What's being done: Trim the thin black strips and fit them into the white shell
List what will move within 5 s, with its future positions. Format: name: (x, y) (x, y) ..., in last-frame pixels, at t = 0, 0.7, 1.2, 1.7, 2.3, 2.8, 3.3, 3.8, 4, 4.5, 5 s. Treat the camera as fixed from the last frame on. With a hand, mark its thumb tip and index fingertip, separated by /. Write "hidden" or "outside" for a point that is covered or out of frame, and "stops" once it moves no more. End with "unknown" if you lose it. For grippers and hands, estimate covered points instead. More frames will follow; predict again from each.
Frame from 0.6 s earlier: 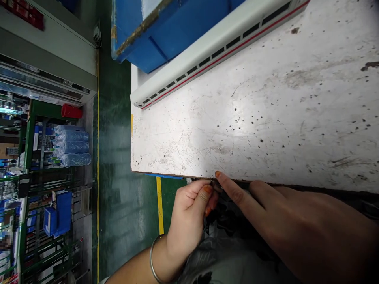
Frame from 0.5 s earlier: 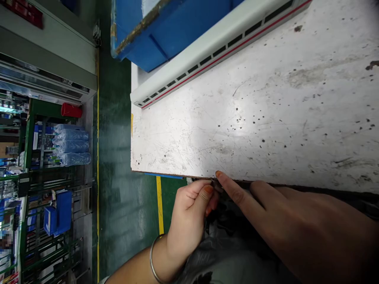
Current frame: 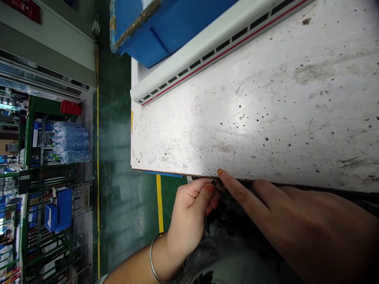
right hand: (259, 211)/(224, 171) (260, 210)/(223, 172) (266, 214)/(224, 174) (262, 211)/(223, 172) (268, 217)/(224, 173) (263, 221)/(224, 172) (259, 216)/(223, 173) (265, 215)/(227, 173) (260, 215)/(227, 172) (257, 217)/(224, 171) (260, 213)/(224, 172)

